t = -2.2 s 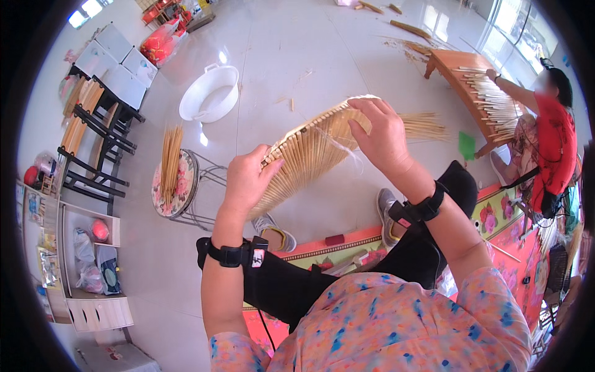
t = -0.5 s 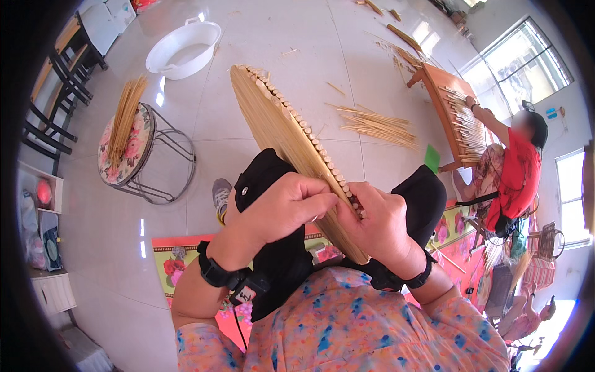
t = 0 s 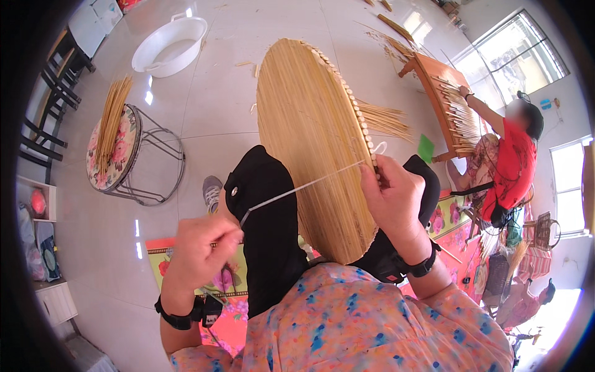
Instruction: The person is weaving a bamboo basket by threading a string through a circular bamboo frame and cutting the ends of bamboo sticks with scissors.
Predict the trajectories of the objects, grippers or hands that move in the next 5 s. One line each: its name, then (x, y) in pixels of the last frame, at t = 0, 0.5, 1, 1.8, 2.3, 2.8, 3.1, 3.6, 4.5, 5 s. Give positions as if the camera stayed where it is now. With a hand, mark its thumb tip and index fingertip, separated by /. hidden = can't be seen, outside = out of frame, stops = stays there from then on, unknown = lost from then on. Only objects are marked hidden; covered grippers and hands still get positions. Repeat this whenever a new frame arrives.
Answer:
round woven bamboo disc: (316, 149) (312, 147) (314, 145) (307, 142) (302, 127) (307, 129) (309, 124) (302, 141) (296, 140) (293, 141)
needle with white string: (293, 191) (294, 188) (241, 186) (332, 172) (334, 126) (339, 135) (331, 152) (323, 183) (324, 182) (323, 187)
left hand: (241, 240)/(237, 245) (194, 190)/(214, 177) (95, 224)/(94, 216) (321, 179)/(321, 184) (335, 137)/(340, 145) (341, 149)/(341, 157) (299, 144)/(308, 143) (313, 196)/(312, 189) (313, 202)/(315, 185) (305, 203)/(312, 192)
right hand: (362, 169)/(372, 164) (356, 167)/(364, 153) (354, 170)/(362, 152) (353, 181)/(362, 161) (368, 172)/(374, 155) (375, 172)/(380, 154) (366, 177)/(372, 159) (349, 191)/(359, 163) (356, 189)/(362, 161) (343, 196)/(348, 166)

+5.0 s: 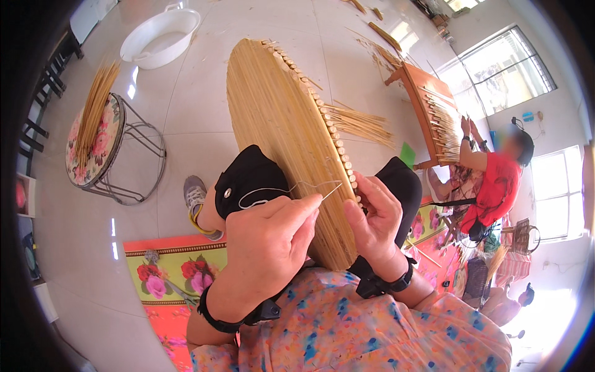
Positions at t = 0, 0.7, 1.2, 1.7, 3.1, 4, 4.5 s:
round woven bamboo disc: (294, 144) (297, 145) (290, 146) (301, 153) (272, 143) (292, 142) (276, 138)
needle with white string: (328, 193) (324, 197) (299, 209) (262, 223) (301, 159) (322, 148) (326, 144)
left hand: (309, 209)/(318, 198) (301, 215)/(310, 203) (271, 229)/(286, 211) (244, 238)/(257, 217) (277, 172)/(285, 163) (297, 165)/(304, 157) (324, 154)/(318, 154)
right hand: (343, 203)/(350, 172) (336, 209)/(345, 178) (317, 233)/(324, 191) (307, 252)/(311, 196) (330, 173)/(330, 148) (358, 156)/(356, 139) (356, 161)/(351, 143)

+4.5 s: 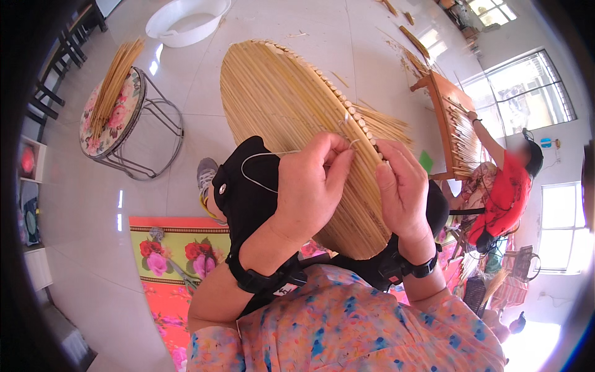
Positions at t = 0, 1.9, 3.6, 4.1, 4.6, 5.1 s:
round woven bamboo disc: (302, 130) (306, 131) (306, 133) (307, 134) (305, 138) (280, 161)
needle with white string: (351, 143) (349, 146) (342, 147) (342, 148) (335, 158) (279, 209)
left hand: (348, 152)/(342, 152) (325, 161)/(331, 147) (320, 160)/(325, 152) (319, 162)/(324, 153) (304, 172)/(310, 164) (259, 222)/(272, 207)
right hand: (379, 164)/(377, 145) (379, 156)/(376, 136) (375, 162)/(373, 139) (375, 164)/(371, 141) (366, 176)/(365, 149) (318, 238)/(320, 194)

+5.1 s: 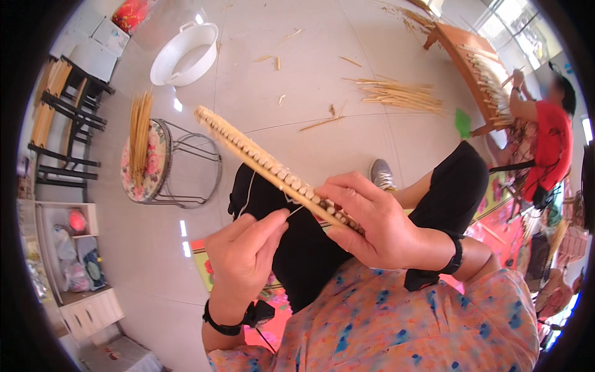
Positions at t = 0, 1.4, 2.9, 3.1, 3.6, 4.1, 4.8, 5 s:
round woven bamboo disc: (277, 172) (286, 187) (283, 183) (283, 183) (295, 175) (305, 174) (305, 132) (323, 102)
needle with white string: (294, 211) (259, 258) (295, 223) (306, 217) (276, 188) stops
left hand: (277, 227)/(281, 213) (252, 264)/(252, 254) (270, 245)/(254, 242) (278, 241)/(259, 236) (252, 172)/(235, 159) (308, 151)/(287, 147) (272, 123)/(258, 111) (291, 114)/(275, 106)
right hand: (331, 231)/(321, 191) (320, 278)/(297, 227) (322, 268)/(301, 219) (323, 266)/(303, 217) (326, 206)/(306, 167) (344, 180)/(337, 156) (356, 55)/(355, 40) (355, 43)/(357, 41)

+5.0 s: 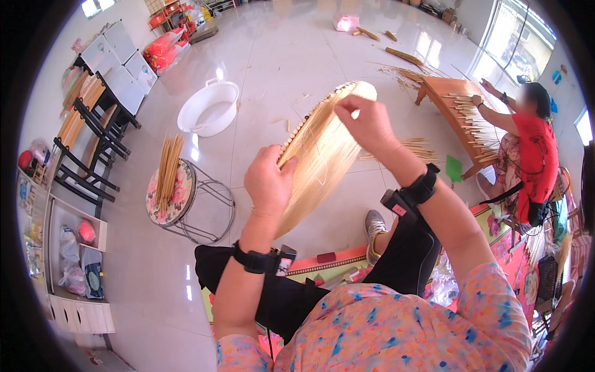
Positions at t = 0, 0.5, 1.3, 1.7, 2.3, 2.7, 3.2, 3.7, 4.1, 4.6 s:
round woven bamboo disc: (318, 153) (336, 149) (339, 176) (335, 173) (337, 181) (343, 181) (347, 178) (332, 182) (330, 182) (331, 173)
needle with white string: (318, 169) hidden hidden (353, 196) hidden hidden hidden hidden hidden (356, 191)
dark red-handled pliers: hidden hidden (267, 303) (267, 303) (267, 303) (267, 303) (271, 300) (254, 283) (323, 221) (359, 219)
left hand: (296, 162)/(285, 154) (329, 199)/(321, 179) (356, 208)/(354, 202) (357, 199)/(357, 201) (297, 204)/(307, 201) (229, 280)/(229, 283) (278, 307)/(268, 303) (255, 285)/(260, 284) (318, 243)/(318, 241) (355, 239)/(350, 240)
right hand: (339, 109)/(342, 107) (334, 153)/(343, 162) (356, 179)/(375, 190) (354, 182)/(370, 193) (364, 169)/(381, 181) (378, 158)/(379, 161) (379, 156)/(389, 165) (357, 173)/(368, 186) stops

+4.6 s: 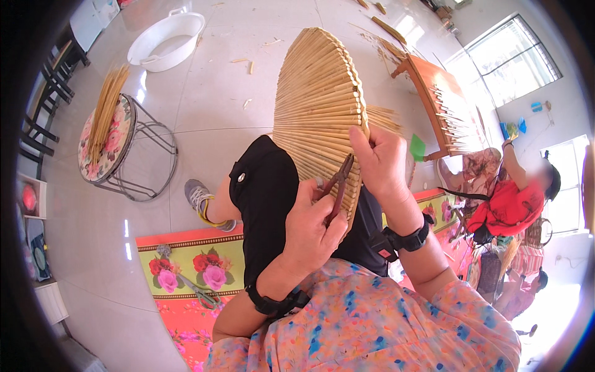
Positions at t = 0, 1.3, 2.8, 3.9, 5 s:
round woven bamboo disc: (319, 126) (328, 128) (329, 134) (328, 135) (333, 121)
needle with white string: (351, 154) (294, 181) (340, 168) (292, 183) hidden
dark red-handled pliers: (337, 186) (249, 211) hidden hidden hidden
left hand: (341, 214)/(333, 214) (248, 229)/(240, 228) (316, 181)/(318, 171) (260, 180)/(249, 151) (259, 176)/(251, 159)
right hand: (351, 130)/(362, 150) (317, 201)/(310, 191) (367, 177)/(376, 177) (335, 184)/(356, 186) (304, 222)/(322, 203)

